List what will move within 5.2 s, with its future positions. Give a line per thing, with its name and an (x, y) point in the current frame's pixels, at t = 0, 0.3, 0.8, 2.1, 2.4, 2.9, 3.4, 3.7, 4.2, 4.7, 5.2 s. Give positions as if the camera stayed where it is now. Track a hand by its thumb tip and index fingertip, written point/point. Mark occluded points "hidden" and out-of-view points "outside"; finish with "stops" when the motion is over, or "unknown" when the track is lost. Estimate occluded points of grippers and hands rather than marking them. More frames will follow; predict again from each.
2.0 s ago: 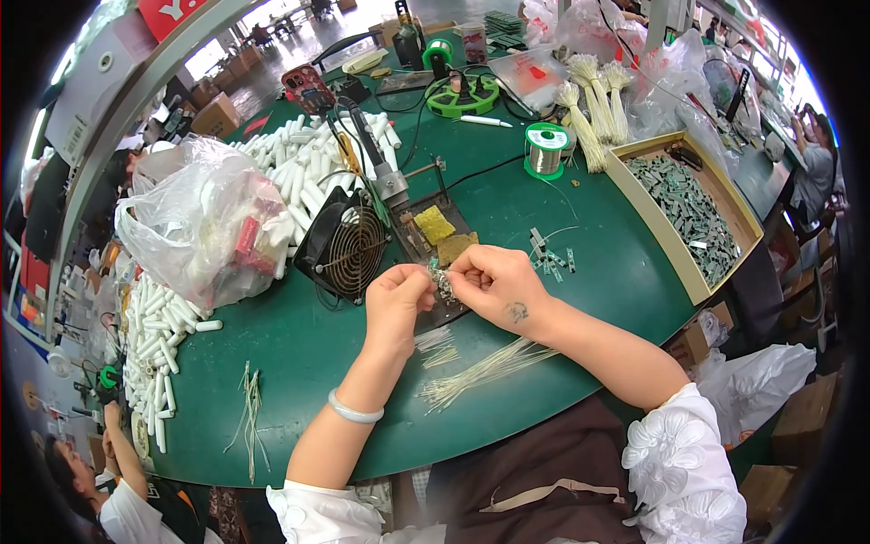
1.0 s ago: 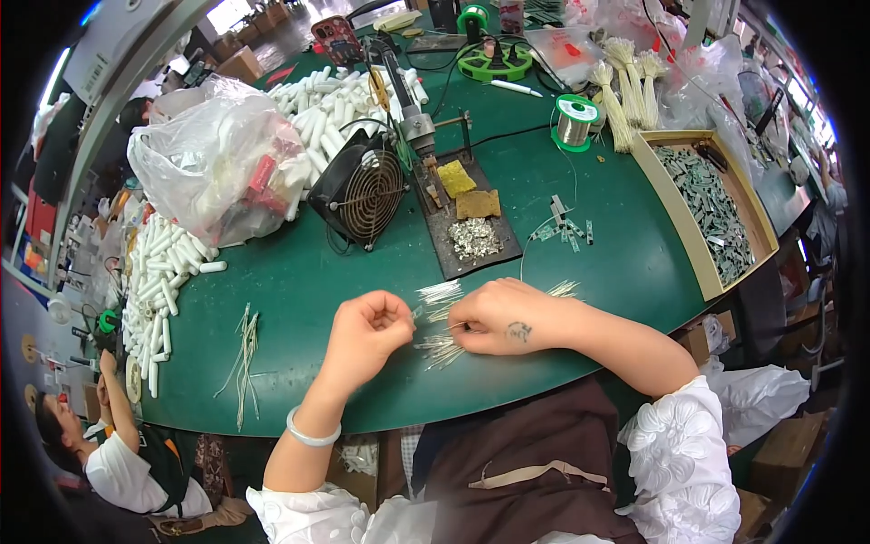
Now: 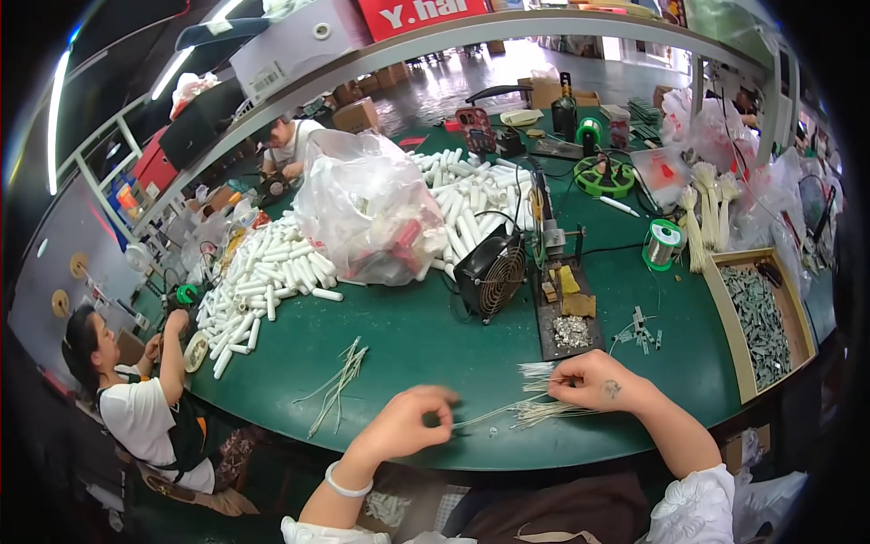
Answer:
small green circuit board: (506, 401) (514, 390) (525, 371) (537, 360) (538, 360) (537, 361) (546, 328) (550, 320) stops
long white wire: (500, 409) hidden hidden hidden hidden hidden (472, 407) (478, 401) (482, 400) (482, 402) (493, 401)
thin solder wire strand: (620, 335) (620, 327) (627, 317) (632, 320) (632, 322) (633, 322) (651, 311) stops
left hand: (451, 422)/(450, 418) (524, 387)/(526, 385) (517, 371)/(518, 374) (530, 360)/(532, 362) (531, 358)/(533, 361) (531, 360)/(533, 362) (538, 332)/(541, 335) (543, 321)/(545, 322) stops
right hand: (553, 393)/(555, 390) (551, 376)/(551, 371) (561, 364)/(558, 351) (551, 359)/(553, 349) (549, 358)/(552, 355) (548, 356)/(552, 357) (567, 323)/(573, 326) stops

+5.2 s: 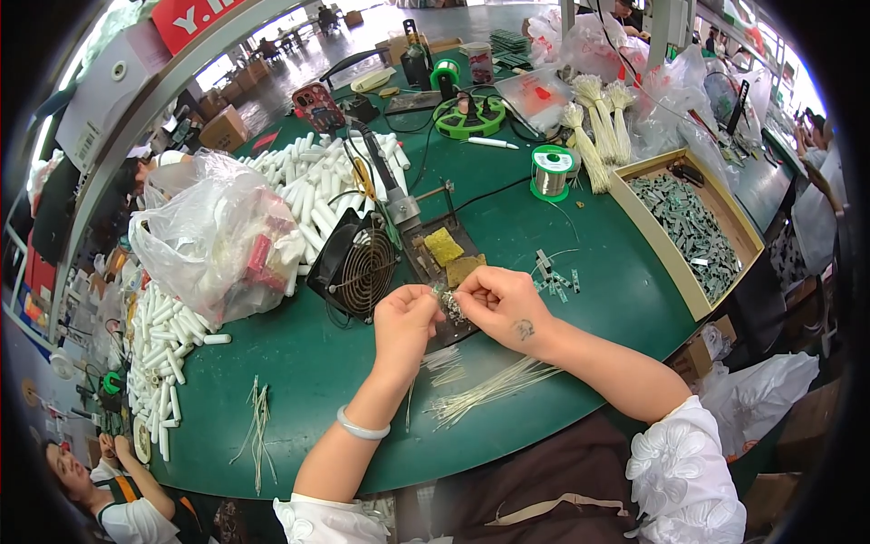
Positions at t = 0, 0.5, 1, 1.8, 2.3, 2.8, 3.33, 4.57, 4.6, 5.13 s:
small green circuit board: (439, 290) (405, 318) (430, 327) (452, 352) (453, 352) (449, 348) (450, 346) (440, 292) (440, 292) (432, 291)
long white wire: (409, 405) (369, 437) hidden hidden (390, 435) hidden hidden (406, 398) (406, 398) (408, 404)
thin solder wire strand: (559, 252) (535, 271) (529, 284) (535, 268) (541, 261) (548, 270) (549, 268) (558, 251) (558, 251) (566, 251)
left hand: (430, 293)/(436, 295) (400, 324)/(404, 328) (423, 339)/(423, 336) (446, 353)/(448, 352) (448, 357)/(450, 356) (443, 352)/(443, 350) (445, 350)/(446, 349) (430, 290)/(434, 293) (430, 289)/(434, 293) (424, 295)/(430, 297)
right hand: (460, 298)/(468, 297) (469, 352)/(467, 347) (480, 368)/(482, 361) (473, 349)/(473, 341) (466, 352)/(468, 343) (456, 340)/(460, 340) (458, 342)/(462, 340) (456, 291)/(463, 291) (456, 291)/(464, 290) (468, 280)/(474, 282)

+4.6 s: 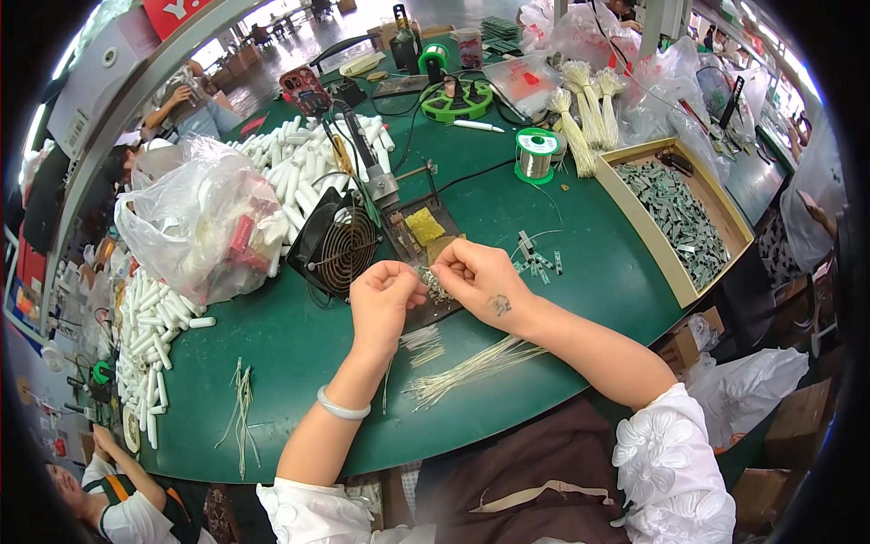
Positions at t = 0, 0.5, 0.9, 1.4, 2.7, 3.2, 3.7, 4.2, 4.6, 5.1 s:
small green circuit board: (420, 273) (412, 273) (351, 356) (234, 387) hidden hidden hidden hidden hidden hidden
long white wire: (386, 381) (389, 388) (335, 430) (251, 430) hidden hidden hidden hidden hidden hidden
thin solder wire strand: (540, 233) (547, 233) (594, 203) (586, 212) (543, 243) (541, 247) (541, 249) (534, 251) stops
left hand: (410, 271)/(414, 275) (404, 277)/(410, 279) (340, 360)/(343, 369) (230, 393)/(230, 395) (426, 345)/(422, 343) (429, 342)/(423, 337) (433, 335)/(429, 335) (430, 332)/(426, 331) stops
right hand: (436, 272)/(444, 272) (448, 261)/(454, 263) (514, 238)/(517, 233) (519, 265)/(522, 258) (454, 306)/(456, 301) (450, 316)/(452, 312) (445, 317)/(437, 307) (444, 315)/(435, 302) stops

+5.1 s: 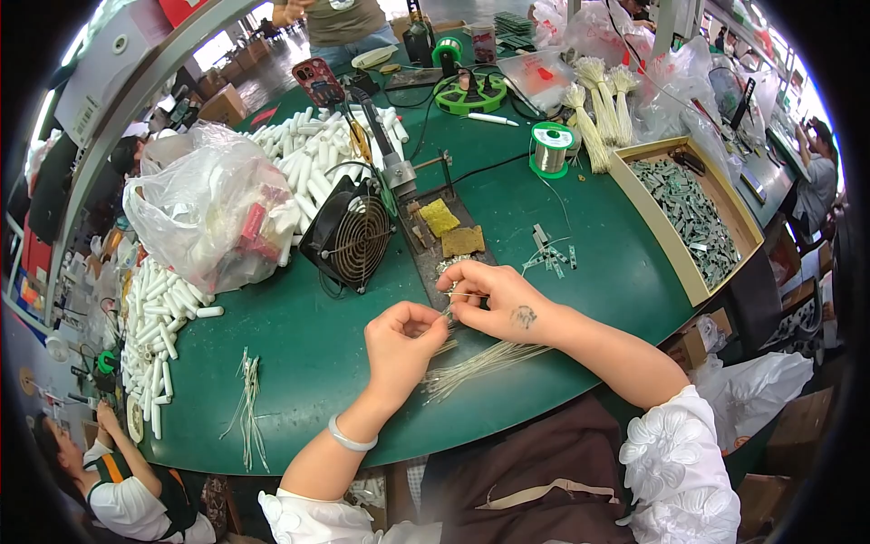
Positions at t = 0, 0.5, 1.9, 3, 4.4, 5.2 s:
small green circuit board: (447, 316) (447, 316) (432, 280) (429, 261) (428, 259) (418, 314)
thin solder wire strand: (549, 243) (549, 244) (557, 232) (557, 229) (557, 231) (519, 255)
left hand: (441, 320)/(437, 320) (439, 318)/(435, 319) (426, 283)/(429, 286) (423, 266)/(426, 268) (421, 267)/(423, 268) (412, 323)/(410, 323)
right hand: (458, 307)/(447, 288) (456, 307)/(446, 286) (463, 268)/(471, 264) (456, 271)/(465, 268) (456, 269)/(463, 268) (460, 368)/(463, 364)

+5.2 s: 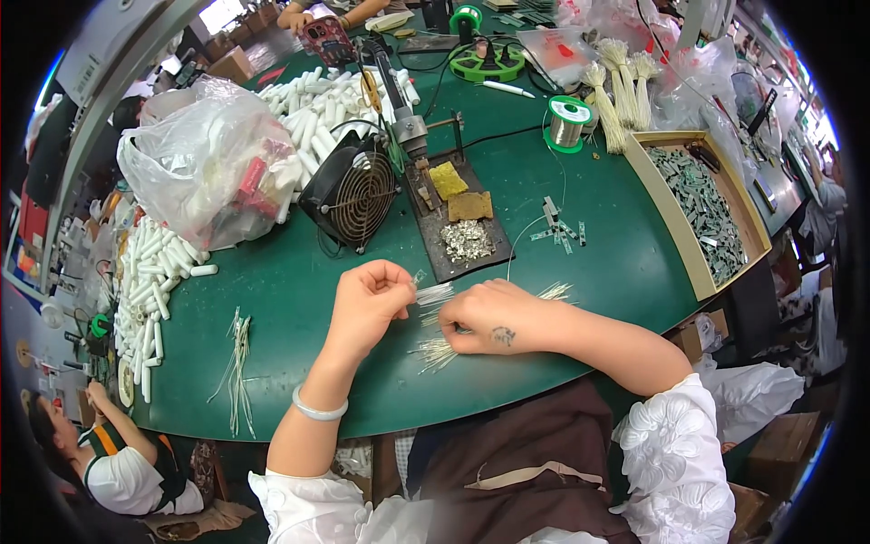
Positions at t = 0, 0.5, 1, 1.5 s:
small green circuit board: (419, 277) (418, 287) (426, 350) (387, 354)
left hand: (412, 287)/(410, 287) (409, 297)/(408, 295) (415, 352)/(416, 349) (373, 361)/(374, 359)
right hand: (458, 338)/(462, 334) (459, 340)/(463, 336) (451, 332)/(456, 324) (460, 319)/(459, 313)

